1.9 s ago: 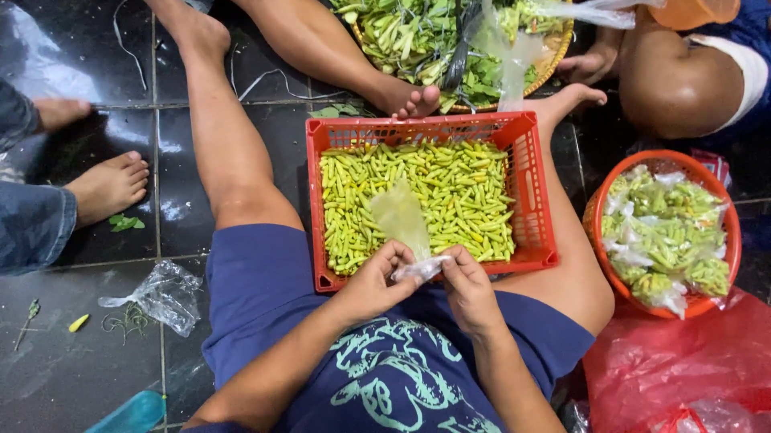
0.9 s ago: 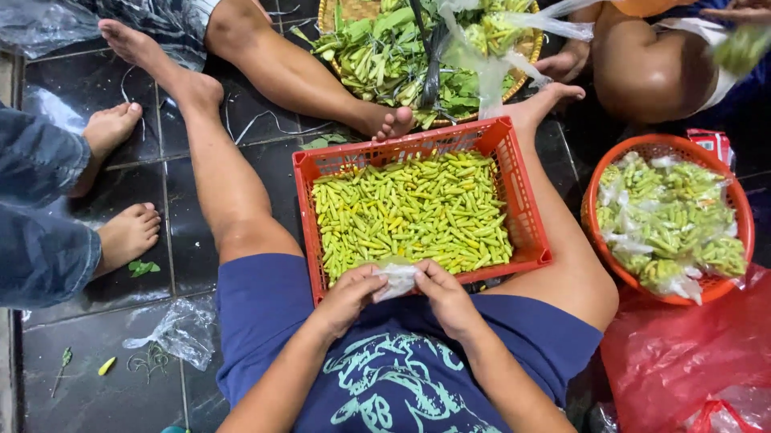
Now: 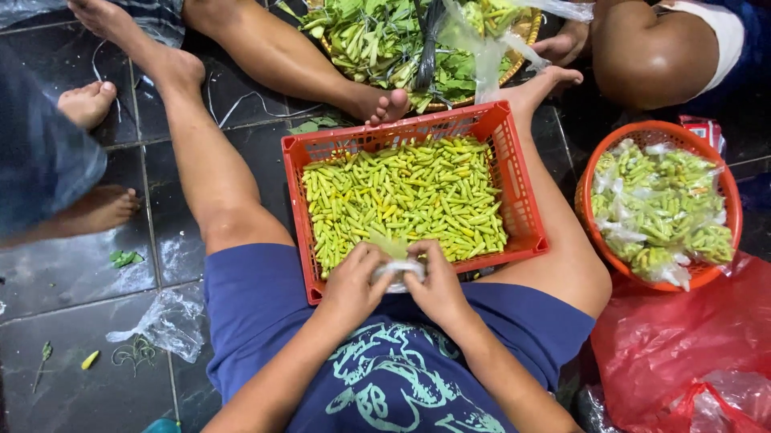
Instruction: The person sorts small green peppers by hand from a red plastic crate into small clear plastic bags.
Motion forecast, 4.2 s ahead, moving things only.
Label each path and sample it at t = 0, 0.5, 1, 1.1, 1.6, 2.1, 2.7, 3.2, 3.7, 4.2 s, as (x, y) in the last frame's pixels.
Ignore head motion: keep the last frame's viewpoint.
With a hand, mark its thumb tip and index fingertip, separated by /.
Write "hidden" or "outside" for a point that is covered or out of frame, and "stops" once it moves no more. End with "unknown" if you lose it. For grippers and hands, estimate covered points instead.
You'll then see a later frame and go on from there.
small clear plastic bag: (398, 267) (392, 267) (335, 245) (330, 243) (332, 238) stops
left hand: (387, 272)/(388, 262) (389, 288)/(386, 258) (356, 254)/(328, 209) (353, 250)/(321, 206) (354, 246)/(321, 203) (351, 244)/(323, 202) stops
right hand: (409, 275)/(412, 252) (405, 279)/(402, 266) (385, 206)/(376, 198) (376, 205)/(368, 198) (371, 235)/(379, 239) (375, 280)/(383, 278) (426, 293)/(425, 284) (439, 303)/(437, 295) (455, 288)/(451, 283) (467, 272)/(463, 274)

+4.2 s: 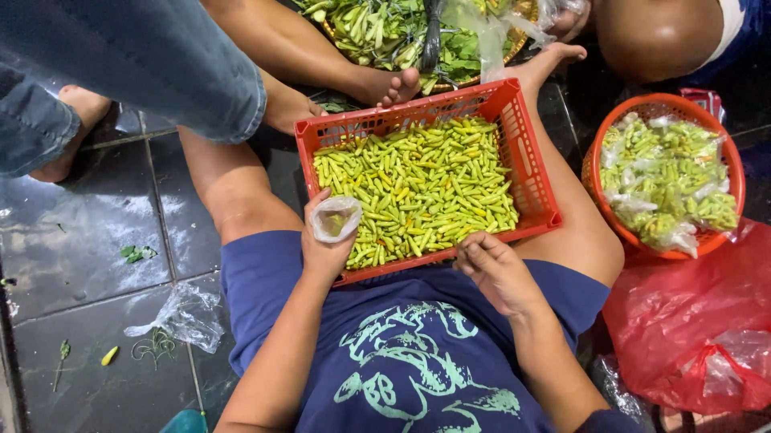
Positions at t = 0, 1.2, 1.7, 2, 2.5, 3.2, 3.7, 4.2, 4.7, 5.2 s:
small clear plastic bag: (335, 219) (333, 221) (324, 220) (300, 220) (300, 224) (330, 222) (332, 212) stops
left hand: (353, 221)/(324, 188) (352, 227)/(323, 194) (347, 223)/(317, 192) (328, 220)/(290, 188) (335, 222)/(286, 186) (355, 225)/(321, 184) (354, 219)/(321, 178) stops
right hand: (468, 243)/(464, 245) (636, 283)/(638, 281) (607, 310)/(611, 307) (619, 279)/(633, 272) (524, 232)/(524, 215) (351, 201)/(351, 153) (361, 212)/(363, 185) (444, 145)/(440, 141) (448, 129)/(453, 127) (447, 119)/(457, 118)

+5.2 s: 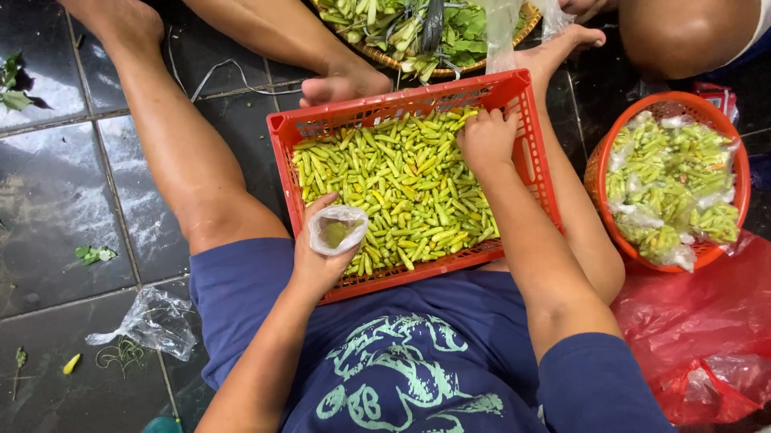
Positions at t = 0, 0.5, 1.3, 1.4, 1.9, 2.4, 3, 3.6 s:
small clear plastic bag: (337, 230) (338, 230) (342, 231) (344, 232) (344, 231) (372, 278) (377, 255) (178, 304)
red plastic crate of green peppers: (410, 184) (410, 184) (410, 184) (410, 184) (410, 184) (421, 172) (429, 173) (457, 176)
left hand: (361, 239)/(333, 191) (361, 239)/(332, 191) (363, 239)/(336, 191) (364, 240)/(337, 192) (364, 239)/(340, 194) (380, 275)/(367, 245) (370, 248)/(372, 225) (206, 291)/(194, 270)
right hand: (463, 126)/(473, 126) (446, 209)/(448, 210) (439, 264)/(444, 268) (443, 265)/(446, 267) (459, 263)/(455, 260) (653, 283)/(656, 273) (448, 264)/(467, 219) (487, 257)/(487, 222)

